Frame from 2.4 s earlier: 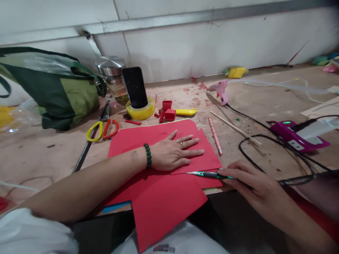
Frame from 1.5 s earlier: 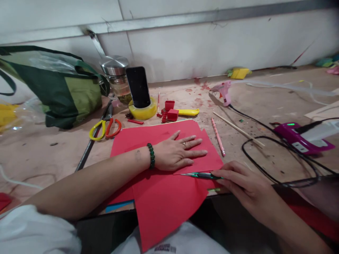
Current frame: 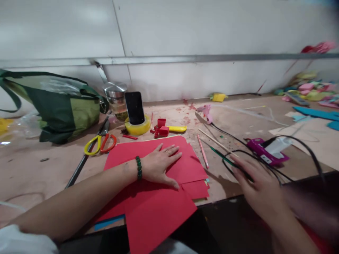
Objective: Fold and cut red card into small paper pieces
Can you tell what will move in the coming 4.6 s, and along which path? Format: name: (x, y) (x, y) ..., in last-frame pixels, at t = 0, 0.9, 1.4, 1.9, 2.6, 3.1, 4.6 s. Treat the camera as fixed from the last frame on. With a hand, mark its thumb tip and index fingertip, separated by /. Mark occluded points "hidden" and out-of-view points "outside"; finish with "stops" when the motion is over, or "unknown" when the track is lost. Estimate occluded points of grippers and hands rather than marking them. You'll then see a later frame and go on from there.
green craft knife: (224, 157) (214, 160) (209, 161) stops
large red card sheet: (158, 206) (161, 201) (162, 198) (159, 202) (137, 193) (85, 177) (128, 177)
narrow red card offcut: hidden (171, 165) (91, 160) (81, 178) stops
left hand: (179, 190)/(184, 155) (170, 178)/(174, 149) (88, 153)/(94, 156) (130, 212)/(136, 172) (97, 212)/(118, 194) unknown
right hand: (233, 169)/(227, 157) (186, 167)/(191, 165) (178, 186)/(172, 160) (178, 166)/(173, 168) (168, 190)/(161, 175) (139, 141)/(137, 143) (160, 140)/(160, 127)

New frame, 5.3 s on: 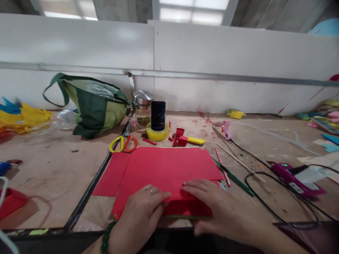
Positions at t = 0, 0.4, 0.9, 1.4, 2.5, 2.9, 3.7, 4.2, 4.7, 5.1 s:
large red card sheet: (169, 194) (172, 183) (167, 174) (167, 172) (174, 189) (175, 189) (175, 191) (182, 167) (188, 168) (185, 174)
left hand: (161, 200)/(172, 199) (163, 179)/(158, 185) (166, 175)/(155, 179) (169, 166)/(166, 146) (177, 172)/(178, 172) (178, 173)/(178, 173) (178, 174)/(180, 175) (177, 147)/(177, 151) (180, 153)/(181, 157) (177, 157)/(176, 161)
right hand: (196, 228)/(184, 188) (185, 184)/(184, 167) (173, 176)/(182, 168) (177, 171)/(183, 174) (189, 174)/(200, 182) (190, 174)/(200, 183) (190, 175)/(202, 185) (235, 124)/(214, 126) (212, 140)/(208, 141) (213, 140)/(210, 143)

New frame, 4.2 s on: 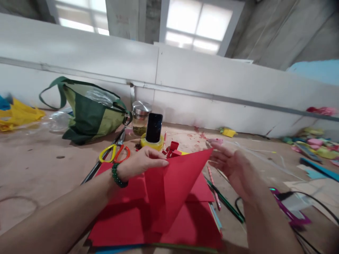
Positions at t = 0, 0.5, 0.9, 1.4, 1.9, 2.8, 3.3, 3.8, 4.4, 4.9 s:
large red card sheet: (172, 187) (179, 188) (175, 194) (171, 200) (170, 199) (169, 208) (168, 209) (166, 212) (165, 212) (148, 204)
left hand: (170, 165)/(169, 168) (172, 171)/(172, 175) (168, 175)/(167, 179) (168, 173)/(163, 177) (166, 176)/(162, 179) (168, 182)/(165, 183) (167, 181)/(164, 183) (169, 184)/(165, 185) (168, 183)/(165, 185) (153, 182)/(150, 183)
right hand: (226, 147)/(207, 145) (203, 161)/(200, 160) (205, 161)/(202, 163) (211, 169)/(210, 172) (213, 177)/(214, 178) (221, 179)/(223, 179) (219, 177)/(221, 183) (209, 181)/(214, 170) (207, 180)/(212, 170) (180, 181)/(183, 176)

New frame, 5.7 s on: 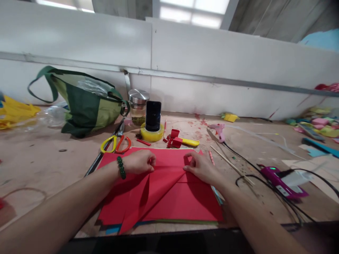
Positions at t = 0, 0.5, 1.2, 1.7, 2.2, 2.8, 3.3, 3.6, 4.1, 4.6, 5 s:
large red card sheet: (150, 188) (152, 191) (153, 178) (151, 189) (150, 192) (152, 194) (151, 196) (152, 195) (156, 165) (166, 153) (168, 159)
left hand: (152, 169)/(153, 167) (169, 171)/(186, 174) (167, 206)/(172, 196) (152, 238)/(161, 216) outside/(148, 231) (126, 201)/(132, 178) (147, 187)/(140, 156) (148, 187)/(140, 157) (139, 168)/(137, 151) (150, 157)/(143, 162) (152, 161)/(147, 163)

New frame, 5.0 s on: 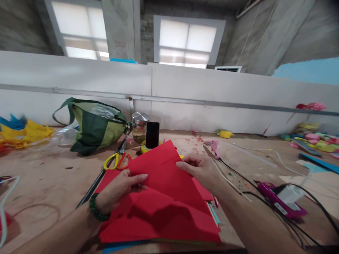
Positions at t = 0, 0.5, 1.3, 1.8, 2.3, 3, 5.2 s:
large red card sheet: (163, 173) (163, 176) (165, 184) (165, 184) (162, 184) (160, 194) (161, 171)
left hand: (150, 175)/(145, 178) (145, 169)/(143, 170) (164, 251)/(175, 194) (159, 250)/(168, 196) (150, 233)/(150, 187) (153, 234)/(157, 189) (146, 184)/(139, 157)
right hand: (176, 163)/(182, 169) (176, 164)/(178, 171) (174, 176)/(177, 181) stops

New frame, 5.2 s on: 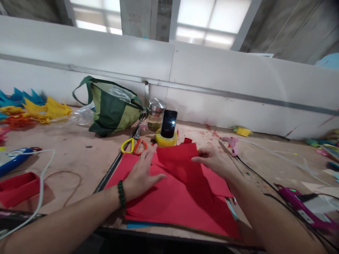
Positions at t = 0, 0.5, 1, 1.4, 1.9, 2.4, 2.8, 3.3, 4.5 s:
large red card sheet: (180, 162) (180, 191) (179, 186) (179, 181) (178, 183) (177, 182) (176, 182) (176, 182) (178, 184)
left hand: (165, 173)/(159, 146) (158, 187)/(168, 190) (165, 181)/(156, 188) (164, 177)/(152, 181) (163, 177)/(152, 181) (162, 179)/(153, 181) (162, 179)/(152, 182) (162, 180)/(151, 182) (160, 185)/(171, 189)
right hand: (192, 157)/(196, 161) (207, 190)/(195, 192) (197, 190)/(201, 201) (193, 187)/(208, 196) (192, 187)/(204, 196) (192, 187)/(205, 196) (192, 187)/(204, 197) (192, 189)/(205, 198) (199, 205)/(190, 203)

